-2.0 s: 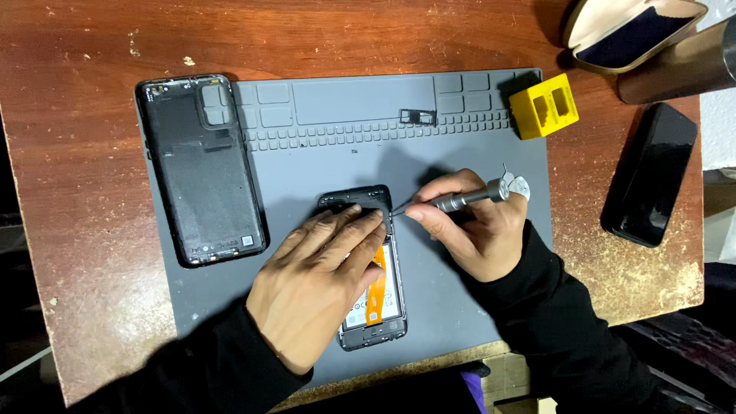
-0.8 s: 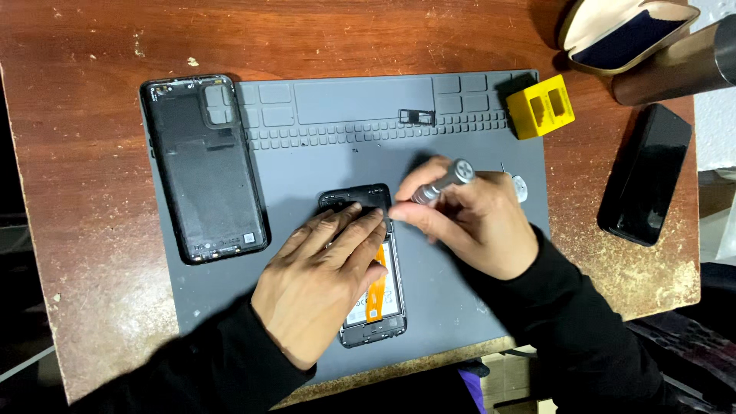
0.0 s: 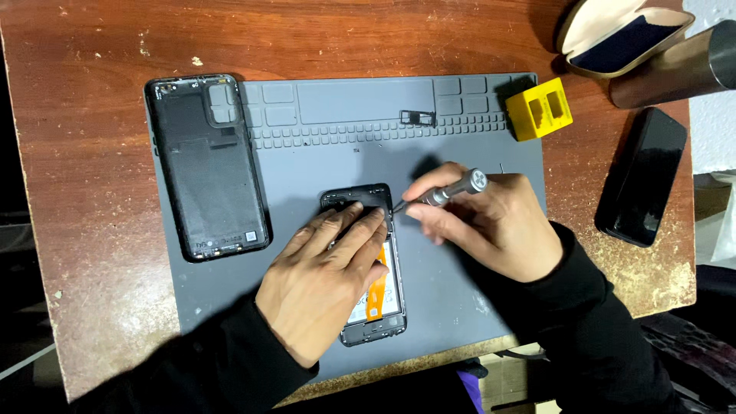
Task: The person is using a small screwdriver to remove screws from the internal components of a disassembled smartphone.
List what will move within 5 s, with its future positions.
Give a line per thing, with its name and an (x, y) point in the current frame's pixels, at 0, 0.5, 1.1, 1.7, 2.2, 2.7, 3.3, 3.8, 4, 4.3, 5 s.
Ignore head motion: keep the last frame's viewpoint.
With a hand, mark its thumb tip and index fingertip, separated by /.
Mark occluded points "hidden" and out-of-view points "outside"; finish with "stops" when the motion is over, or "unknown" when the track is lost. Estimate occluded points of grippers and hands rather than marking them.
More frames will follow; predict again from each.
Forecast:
silver precision screwdriver: (440, 194) (436, 202) (433, 193) (436, 204) (440, 202) (434, 200) (431, 210) (442, 196) (451, 146) (423, 145) (460, 169)
tiny black screw: (357, 149) (357, 149) (357, 149) (357, 149) (357, 149) (357, 149) (357, 149) (357, 149) (357, 149) (357, 149) (392, 183)
right hand: (414, 217)/(428, 230) (410, 222)/(406, 205) (409, 221)/(406, 195) (399, 221)/(414, 202) (398, 211)/(418, 209) (393, 220)/(406, 201) (396, 228)/(411, 210) (390, 204)/(427, 205) (423, 155)/(417, 147) (406, 153)/(397, 142) (445, 172)/(432, 163)

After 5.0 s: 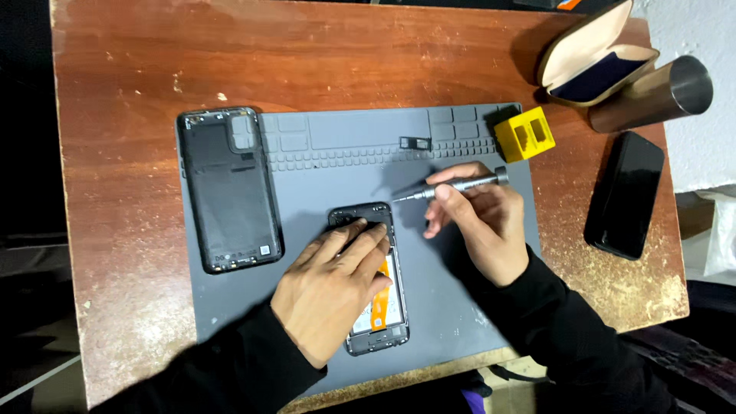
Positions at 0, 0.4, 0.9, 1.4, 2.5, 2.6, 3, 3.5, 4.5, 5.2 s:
silver precision screwdriver: (453, 187) (455, 202) (452, 208) (458, 225) (453, 224) (452, 224) (452, 223) (452, 221) (449, 218) (446, 213)
tiny black screw: (392, 201) (398, 217) (392, 224) hidden hidden hidden hidden hidden hidden hidden
left hand: (389, 279)/(384, 240) (388, 242)/(380, 227) (390, 225)/(386, 223) (354, 191)/(353, 194) (377, 218)/(365, 216) (378, 219)/(367, 215) (385, 233)/(373, 221) stops
right hand: (440, 191)/(428, 183) (447, 206)/(435, 198) (443, 210)/(430, 204) (442, 231)/(433, 225) (435, 230)/(433, 228) (434, 230)/(433, 227) (434, 228)/(433, 226) (431, 226)/(433, 226) (423, 223)/(433, 227) (424, 215)/(434, 223)

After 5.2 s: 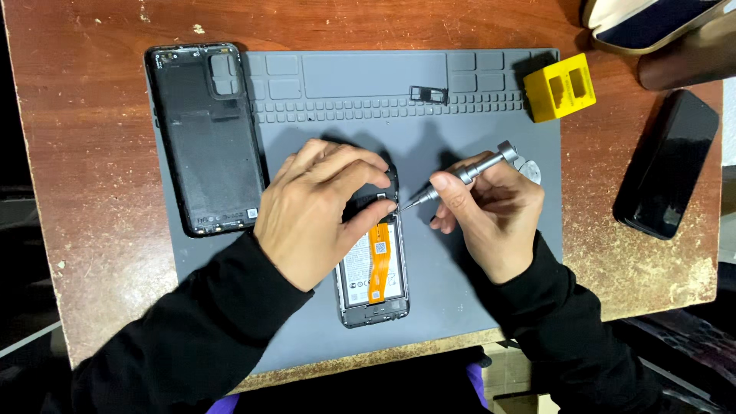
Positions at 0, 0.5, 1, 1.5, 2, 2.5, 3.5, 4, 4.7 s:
silver precision screwdriver: (461, 177) (462, 177) (460, 189) (451, 204) (449, 200) (449, 210) (447, 198) (444, 203) (440, 207)
left hand: (392, 200)/(378, 186) (391, 199)/(380, 187) (392, 201)/(380, 187) (388, 202)/(381, 188) (384, 203)/(384, 205) (378, 200)/(378, 209) (381, 203)/(383, 202) stops
right hand: (435, 179)/(445, 188) (433, 180)/(445, 187) (424, 194)/(440, 197) (405, 203)/(433, 206) (411, 208)/(421, 206) (406, 214)/(420, 207) (411, 214)/(440, 236) (410, 220)/(433, 248) (402, 223)/(401, 208)

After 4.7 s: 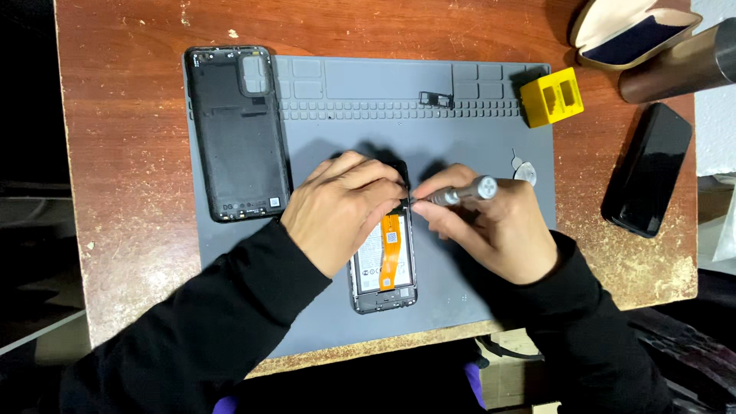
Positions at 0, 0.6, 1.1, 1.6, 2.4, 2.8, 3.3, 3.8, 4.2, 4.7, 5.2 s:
silver precision screwdriver: (453, 195) (465, 196) (463, 189) (449, 182) (477, 165) (469, 173) (472, 176) (473, 176) (471, 188) (469, 193) (468, 197)
left hand: (397, 197)/(397, 196) (380, 202)/(398, 197) (385, 220)/(398, 196) (387, 223)/(399, 195) (389, 225)/(399, 195) (388, 222)/(399, 197) (396, 231)/(398, 196) stops
right hand: (418, 210)/(418, 197) (424, 209)/(433, 190) (434, 209)/(439, 187) (428, 208)/(426, 181) (438, 161)/(461, 176) (436, 172)/(453, 180) (441, 172)/(457, 180) (433, 175)/(453, 179) (424, 190)/(445, 195) (422, 195)/(454, 190) (417, 196)/(488, 171)

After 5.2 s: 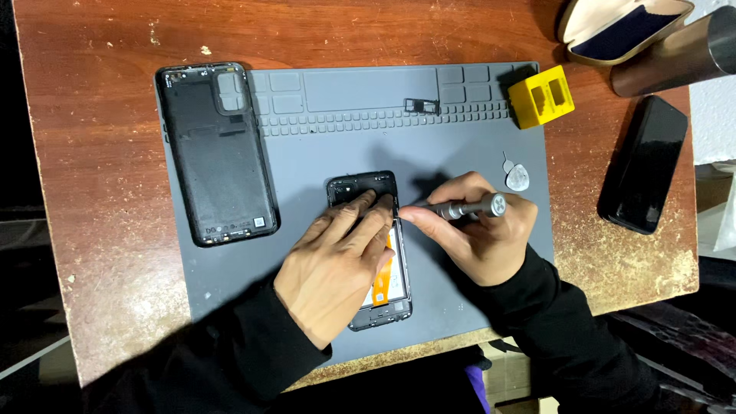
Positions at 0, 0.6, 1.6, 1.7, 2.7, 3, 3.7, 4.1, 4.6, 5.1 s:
silver precision screwdriver: (455, 210) (448, 216) (441, 212) (437, 211) (447, 204) (437, 201) (436, 206) (439, 207) (435, 206) (435, 212)
left hand: (387, 248)/(385, 217) (390, 245)/(385, 221) (390, 243)/(378, 230) (390, 244)/(378, 232) (389, 246)/(385, 216) (391, 248)/(384, 212) (395, 254)/(380, 220) stops
right hand: (405, 209)/(473, 186) (394, 215)/(427, 209) (390, 216)/(425, 206) (393, 217)/(452, 177) (399, 221)/(416, 218) (404, 216)/(414, 206) (402, 221)/(418, 205) (414, 227)/(407, 210) (412, 228)/(400, 210) (405, 230)/(401, 222)

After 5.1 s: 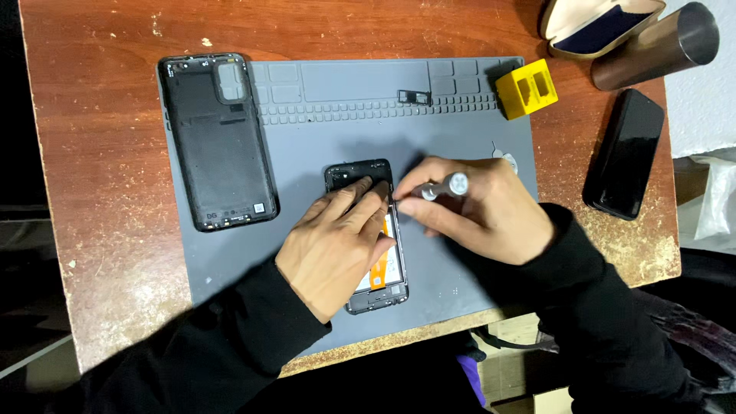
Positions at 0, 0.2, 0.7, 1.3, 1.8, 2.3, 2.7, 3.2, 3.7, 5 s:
silver precision screwdriver: (431, 190) (434, 181) (435, 180) (432, 185) (437, 164) (456, 162) (452, 165) (446, 170) (447, 173) (443, 167)
right hand: (403, 207)/(399, 200) (393, 197)/(416, 187) (394, 195)/(411, 195) (391, 209)/(403, 196) (404, 174)/(413, 173) (428, 164)/(436, 168) (431, 178)/(426, 167) (426, 181)/(432, 182) (426, 183)/(434, 184) (417, 177)/(412, 172)

